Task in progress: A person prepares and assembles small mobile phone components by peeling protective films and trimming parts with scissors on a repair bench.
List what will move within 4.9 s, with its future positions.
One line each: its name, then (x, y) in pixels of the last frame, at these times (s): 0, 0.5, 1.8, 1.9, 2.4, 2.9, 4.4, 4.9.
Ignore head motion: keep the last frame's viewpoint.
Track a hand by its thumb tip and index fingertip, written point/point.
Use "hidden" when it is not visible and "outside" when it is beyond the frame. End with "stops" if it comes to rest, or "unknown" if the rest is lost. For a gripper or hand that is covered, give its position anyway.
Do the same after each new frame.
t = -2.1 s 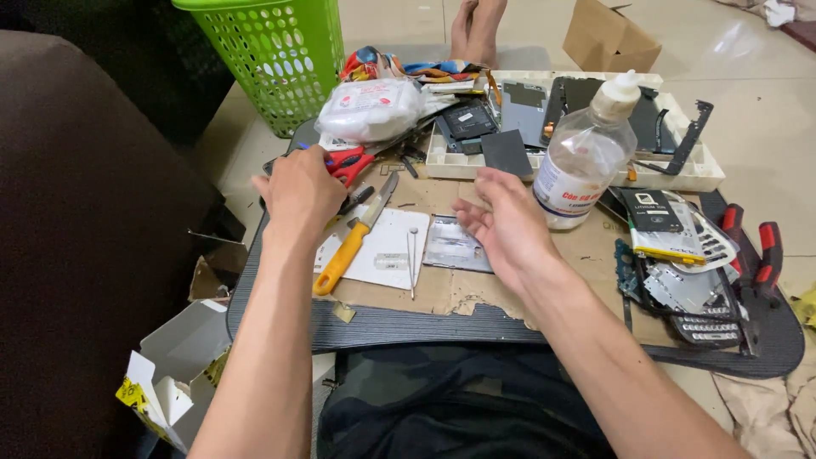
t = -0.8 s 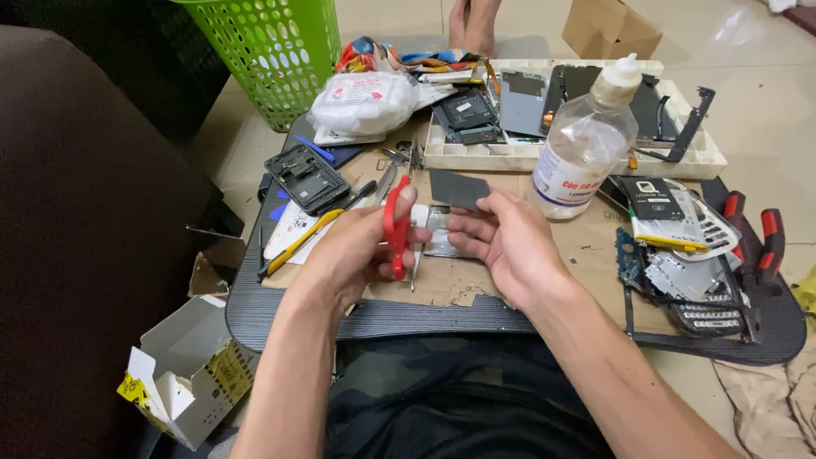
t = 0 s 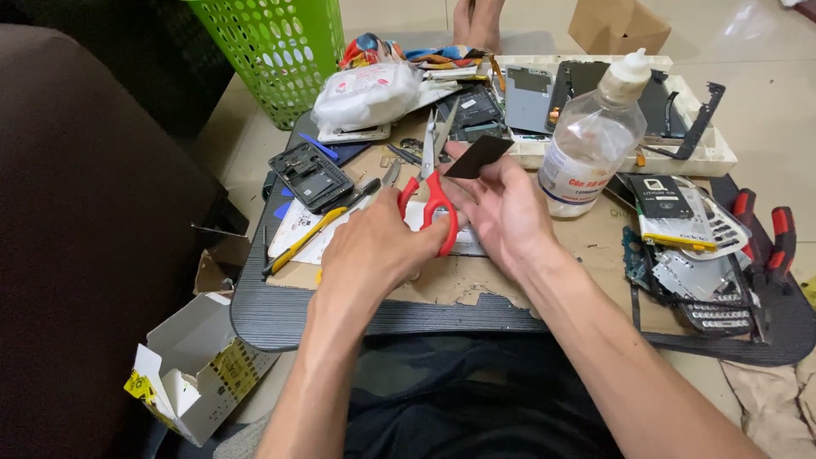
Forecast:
red-handled scissors: (427, 179) (423, 185) (435, 197) (438, 197) (422, 190) (429, 189) (438, 193) (461, 224)
black square sheet: (479, 157) (500, 148) (478, 148) (480, 155) (476, 152) (463, 196) (490, 156) (502, 169)
left hand: (451, 222)/(403, 216) (426, 239)/(381, 200) (446, 203)/(444, 237) (433, 194)/(447, 237) (385, 175)/(437, 220) (421, 194)/(449, 231) (462, 226)/(442, 233) (479, 264)/(449, 267)
right hand: (487, 171)/(472, 152) (505, 163)/(481, 150) (477, 130)/(478, 147) (473, 144)/(482, 153) (481, 145)/(480, 137) (455, 158)/(448, 167) (505, 156)/(486, 163) (499, 170)/(495, 178)

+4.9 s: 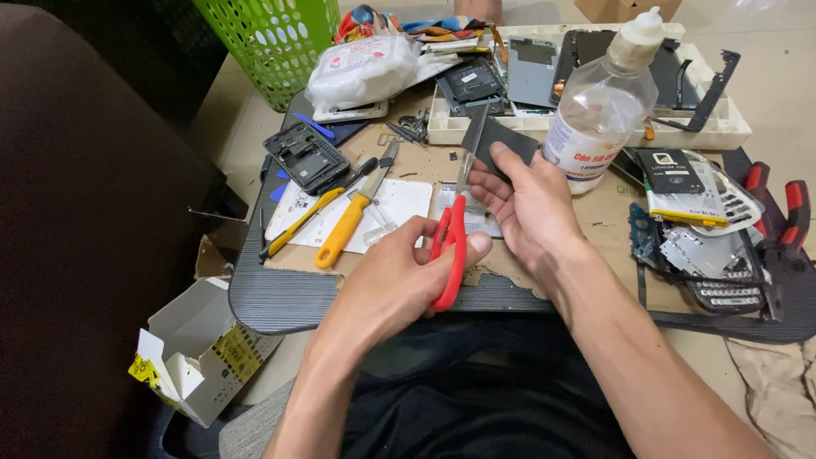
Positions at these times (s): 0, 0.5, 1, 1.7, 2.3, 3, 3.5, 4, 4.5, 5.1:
red-handled scissors: (459, 200) (459, 199) (461, 200) (459, 203) (450, 193) (428, 182) (427, 187) (433, 190) (435, 192) (451, 202)
black square sheet: (502, 144) (501, 146) (502, 145) (502, 146) (506, 147) (493, 101) stops
narrow black strip: hidden hidden hidden hidden hidden hidden (479, 162) (477, 156) (474, 148) (474, 140)
silver phone frame: (479, 214) (479, 214) (479, 214) (479, 214) (479, 214) (479, 214) (479, 214) (471, 219) (458, 213) (458, 213)
left hand: (477, 241)/(447, 246) (477, 241)/(447, 245) (475, 240)/(448, 245) (471, 248)/(454, 249) (462, 238)/(446, 232) (447, 214)/(432, 220) (443, 210)/(438, 230) (450, 212)/(446, 235) (449, 213)/(447, 236) (468, 233)/(459, 246)
right hand: (499, 144)/(494, 153) (495, 148)/(488, 157) (497, 147)/(490, 157) (496, 148)/(494, 156) (513, 142)/(501, 160) (468, 180)/(481, 160) (488, 168)/(488, 164) (482, 174)/(494, 179) (487, 127)/(491, 105) (495, 140)/(497, 139)

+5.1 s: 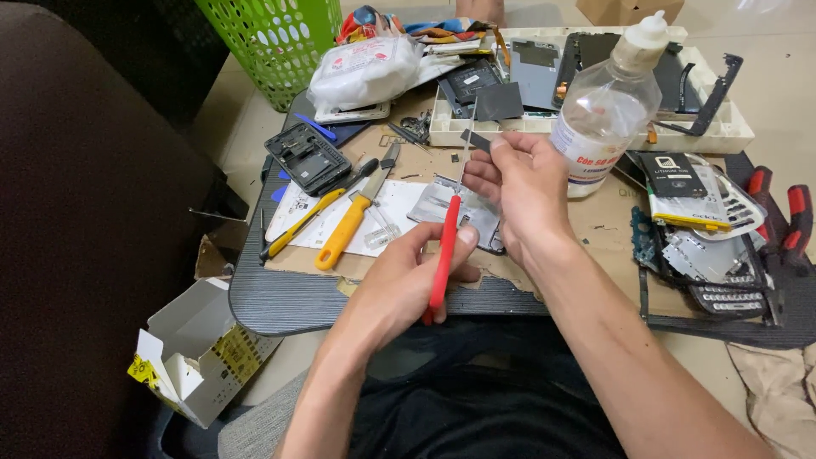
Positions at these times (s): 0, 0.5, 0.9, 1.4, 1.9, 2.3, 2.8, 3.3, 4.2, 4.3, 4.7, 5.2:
red-handled scissors: (455, 201) (461, 208) (467, 211) (471, 219) (412, 174) (400, 185) (393, 184) stops
narrow black strip: (478, 140) (470, 152) (477, 157) (493, 174) hidden hidden hidden hidden hidden hidden hidden hidden
silver phone frame: (469, 214) (469, 214) (469, 214) (469, 214) (454, 208) (471, 217) (484, 223) (501, 231) (496, 234) stops
left hand: (473, 233)/(462, 246) (479, 248)/(465, 252) (486, 254)/(468, 253) (484, 258)/(472, 263) (418, 219)/(390, 204) (396, 230)/(372, 205) (385, 230)/(360, 207) (380, 224)/(354, 200) (457, 254)/(474, 246) (451, 253)/(471, 239) (454, 270)/(473, 241) (447, 272)/(458, 229)
right hand: (499, 140)/(501, 139) (490, 152)/(487, 150) (494, 157)/(491, 155) (499, 167)/(497, 164) (477, 198)/(460, 200) (502, 216)/(495, 227) (478, 239)/(498, 225) (516, 261)/(513, 259) (499, 248)/(498, 222) (501, 247)/(498, 223) stops

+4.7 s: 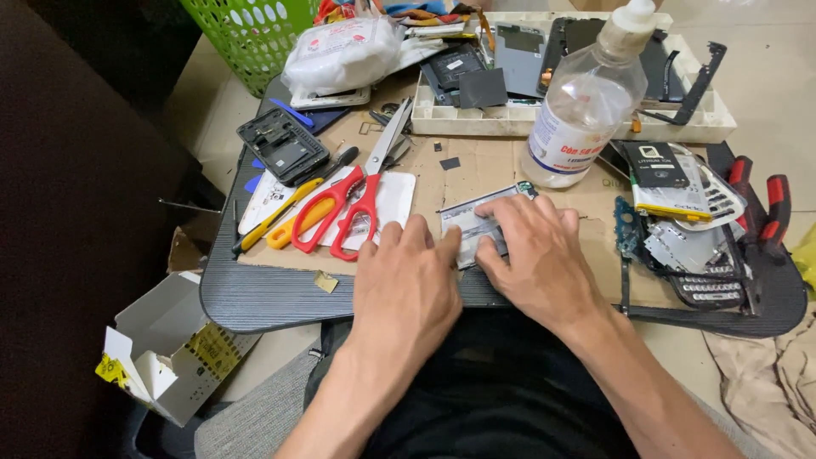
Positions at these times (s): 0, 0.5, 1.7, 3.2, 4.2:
red-handled scissors: (369, 173) (369, 173) (369, 173) (352, 164) (355, 165)
silver phone frame: (477, 224) (476, 225) (464, 233) (502, 215) (502, 215)
metal tweezers: hidden hidden hidden (379, 210) (416, 216)
left hand: (436, 261)/(456, 231) (429, 264)/(441, 219) (448, 237)/(434, 258) (355, 211)/(345, 191) (408, 231)/(408, 226)
right hand: (482, 236)/(481, 215) (480, 240)/(479, 218) (473, 206)/(458, 187) (400, 228)/(414, 241) (446, 237)/(453, 238)

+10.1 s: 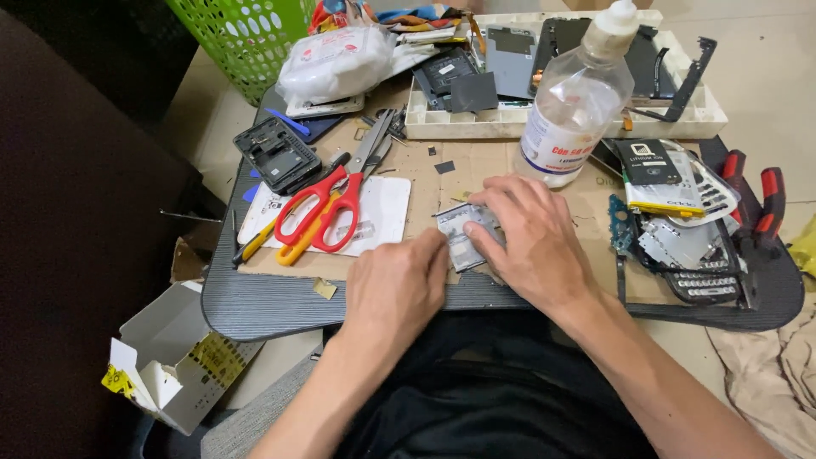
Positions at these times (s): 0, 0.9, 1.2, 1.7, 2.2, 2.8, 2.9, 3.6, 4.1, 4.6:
metal tweezers: hidden hidden hidden hidden hidden hidden hidden (439, 239) (436, 229) (435, 197)
left hand: (440, 251)/(438, 257) (429, 247)/(423, 256) (438, 250)/(435, 262) (438, 249)/(437, 263) (441, 249)/(432, 259) (438, 243)/(434, 250) (432, 235)/(438, 237) (436, 229)/(448, 244) (447, 228)/(453, 222) (428, 211)/(427, 199)
right hand: (467, 224)/(470, 203) (465, 225)/(470, 203) (465, 224)/(470, 203) (465, 223)/(469, 202) (464, 222)/(468, 201) (467, 222)/(469, 199) (468, 217)/(471, 195) (462, 221)/(470, 219) (477, 207)/(473, 215) (466, 202)/(460, 201)

